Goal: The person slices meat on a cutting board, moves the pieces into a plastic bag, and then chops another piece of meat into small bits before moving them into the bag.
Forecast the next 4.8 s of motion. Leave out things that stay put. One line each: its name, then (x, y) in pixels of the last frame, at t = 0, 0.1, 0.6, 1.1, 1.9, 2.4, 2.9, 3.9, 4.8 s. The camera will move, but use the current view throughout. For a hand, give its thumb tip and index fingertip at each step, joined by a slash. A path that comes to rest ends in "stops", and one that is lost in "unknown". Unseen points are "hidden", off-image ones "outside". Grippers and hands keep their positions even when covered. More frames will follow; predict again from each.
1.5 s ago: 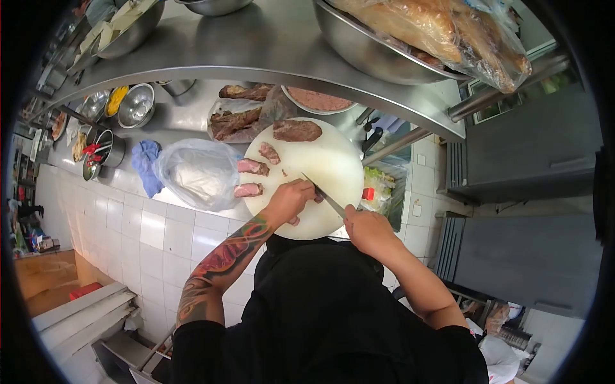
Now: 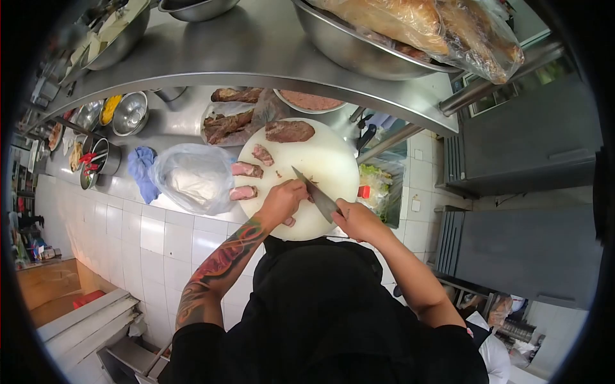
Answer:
chef's knife with black handle: (322, 199) (325, 197) (324, 198) (320, 196) (302, 195) (301, 195) (302, 197) (329, 196) (312, 202)
small pink-brown meat chunk: (289, 222) (289, 222) (291, 218) (305, 201) (303, 202) (299, 202) (295, 199) hidden hidden
pink meat chunk: (243, 193) (243, 193) (243, 193) (243, 193) (243, 193) (243, 193) (243, 193) (238, 193) (293, 204)
left hand: (298, 195)/(306, 194) (299, 196)/(307, 194) (282, 221)/(291, 211) (296, 205)/(301, 201) (294, 203)/(303, 202) (292, 203)/(297, 202) (291, 200)/(294, 199) (271, 203)/(271, 182) (286, 211)/(290, 201)
right hand: (334, 213)/(342, 214) (336, 215)/(344, 215) (337, 217)/(344, 216) (336, 215)/(342, 210) (324, 213)/(327, 210) (322, 209)/(326, 205) (321, 214)/(323, 211) (339, 218)/(346, 214) (329, 220)/(336, 214)

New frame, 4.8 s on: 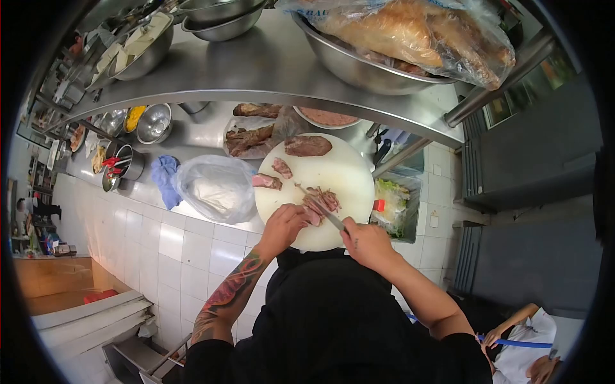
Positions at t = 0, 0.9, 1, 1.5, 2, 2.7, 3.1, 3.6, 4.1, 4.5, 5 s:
chef's knife with black handle: (328, 213) (310, 212) (314, 216) (315, 220) (321, 218) (358, 232) (366, 224) (359, 202) (351, 197) (344, 198) (333, 192)
cut-up pink cured meat: (324, 200) (324, 200) (324, 200) (324, 200) (324, 200) (319, 206) (314, 211) (327, 203) stops
left hand: (303, 222)/(307, 213) (300, 221)/(305, 218) (299, 220)/(305, 217) (298, 219)/(302, 217) (297, 219)/(301, 218) (309, 209)/(313, 196) (314, 230)/(333, 212) (344, 211)/(334, 188) (337, 198)/(336, 193) (335, 200)/(335, 196) (331, 204)/(331, 196)
right hand: (344, 231)/(350, 226) (331, 226)/(332, 222) (336, 231)/(337, 228) (335, 236)/(337, 231) (335, 235)/(340, 231) (352, 240)/(356, 223) (367, 247)/(372, 233) (366, 225)/(369, 212) (363, 220)/(370, 215) (359, 217)/(363, 213) (346, 211)/(355, 207)

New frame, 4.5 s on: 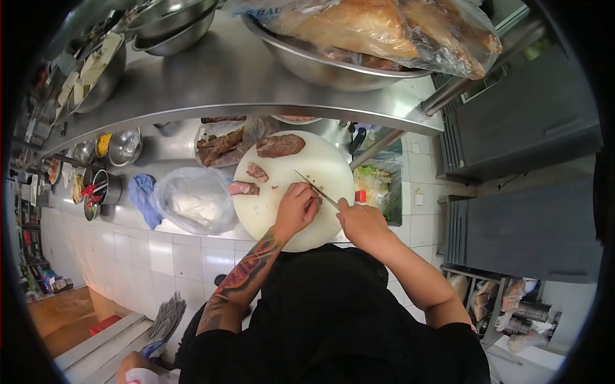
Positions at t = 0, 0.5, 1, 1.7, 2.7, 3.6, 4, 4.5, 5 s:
chef's knife with black handle: (324, 195) (312, 190) (315, 196) (314, 196) (319, 207) (314, 209) (307, 207) (303, 207) (321, 207)
left hand: (314, 198)/(314, 194) (312, 202)/(310, 194) (313, 211)/(311, 201) (314, 214)/(312, 204) (307, 210)/(305, 203) (303, 213)/(302, 208) (303, 216)/(301, 209) (302, 219)/(301, 214) (286, 204)/(285, 189)
right hand: (341, 213)/(345, 208) (328, 208)/(336, 203) (334, 218)/(341, 214) (329, 213)/(336, 206) (336, 225)/(349, 222) (330, 227)/(340, 224) (327, 225)/(336, 222) (319, 218)/(329, 214) (334, 227)/(344, 223)

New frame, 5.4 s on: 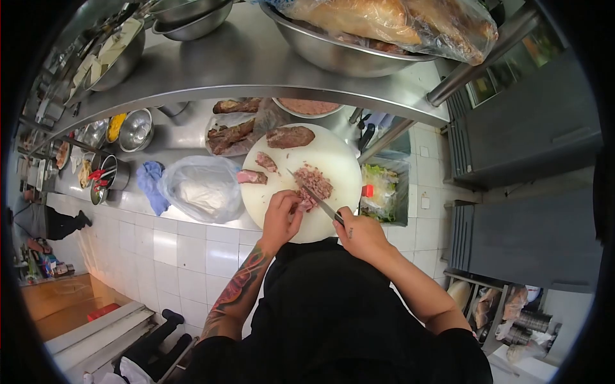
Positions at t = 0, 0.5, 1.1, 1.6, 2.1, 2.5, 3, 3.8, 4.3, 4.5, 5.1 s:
chef's knife with black handle: (320, 202) (300, 192) (312, 202) (309, 201) (305, 204) (298, 200) (313, 208) (293, 200) (290, 209) (288, 208) (314, 196)
left hand: (298, 204)/(300, 200) (304, 209)/(299, 201) (302, 209)/(296, 201) (300, 209)/(301, 204) (298, 213)/(300, 209) (297, 214)/(300, 209) (298, 214)/(294, 205) (295, 216)/(296, 213) (289, 221)/(293, 217) (289, 221)/(292, 218) (293, 218)/(296, 216)
right hand: (336, 219)/(345, 216) (320, 212)/(330, 209) (330, 221)/(342, 219) (325, 215)/(333, 211) (324, 222)/(333, 218) (316, 215)/(325, 209) (326, 221)/(336, 218) (314, 215)/(321, 208) (308, 224)/(316, 218) (308, 222)/(315, 215) (330, 211)/(329, 200)

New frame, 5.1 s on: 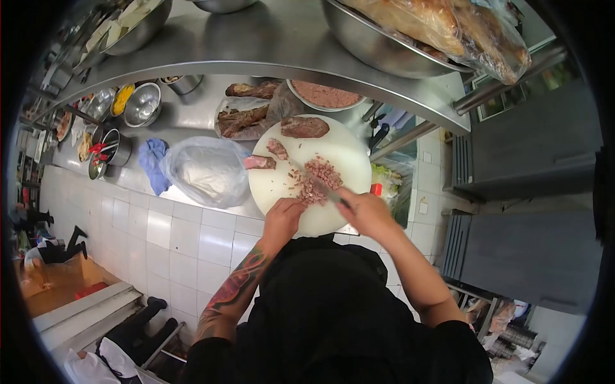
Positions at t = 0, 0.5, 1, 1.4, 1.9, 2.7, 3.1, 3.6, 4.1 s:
chef's knife with black handle: (326, 189) (338, 196) (337, 191) (320, 186) (253, 186) (356, 191) (332, 181) (356, 201) (295, 191)
cut-up pink cured meat: (319, 180) (315, 185) (325, 190) (319, 183) (221, 165) (215, 172) stops
left hand: (300, 209)/(303, 207) (312, 190)/(300, 164) (337, 190)/(332, 166) (325, 184)/(328, 167) (220, 162)/(214, 150) (314, 165)/(308, 145) (307, 204)/(314, 190) (317, 179)/(317, 159) (292, 168)/(301, 144)
right hand: (340, 206)/(340, 194) (347, 217)/(347, 199) (332, 220)/(333, 219) (305, 225)/(306, 216) (259, 209)/(261, 193) (360, 218)/(360, 204) (349, 207)/(343, 190) (360, 223)/(359, 222) (287, 211)/(289, 210)

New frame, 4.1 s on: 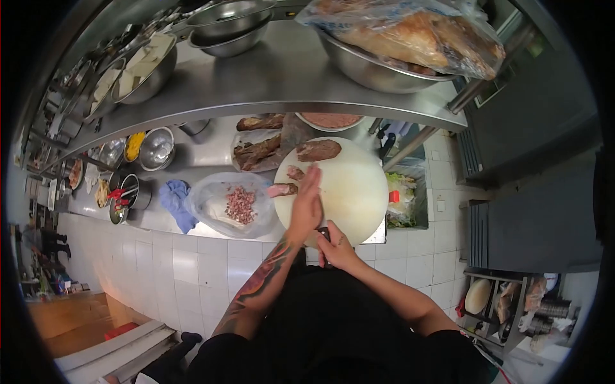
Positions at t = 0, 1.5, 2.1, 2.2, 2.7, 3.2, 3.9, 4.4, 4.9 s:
chef's knife with black handle: (320, 211) (353, 223) (348, 216) (351, 221) (344, 218) (343, 217) (350, 217) (352, 218) (346, 220)
pink meat chunk with brown end: (282, 190) (339, 222) (339, 221) (339, 221) (337, 220) (335, 220) (334, 210) stops
small marbled meat chunk: (295, 174) (295, 174) (295, 174) (295, 174) (295, 174) (295, 174) (295, 174) (300, 191) (329, 223)
left hand: (314, 191)/(319, 167) (331, 222)/(338, 218) (329, 222)/(338, 217) (329, 222)/(337, 218) (327, 221)/(334, 218) (324, 221)/(331, 218) (314, 206)/(316, 195) (295, 193)/(305, 188) (323, 225)/(327, 209)
right hand: (316, 230)/(317, 229) (372, 241)/(381, 238) (363, 229)/(375, 227) (369, 235)/(380, 233) (360, 231)/(371, 228) (358, 229)/(369, 226) (362, 235)/(373, 234) stops

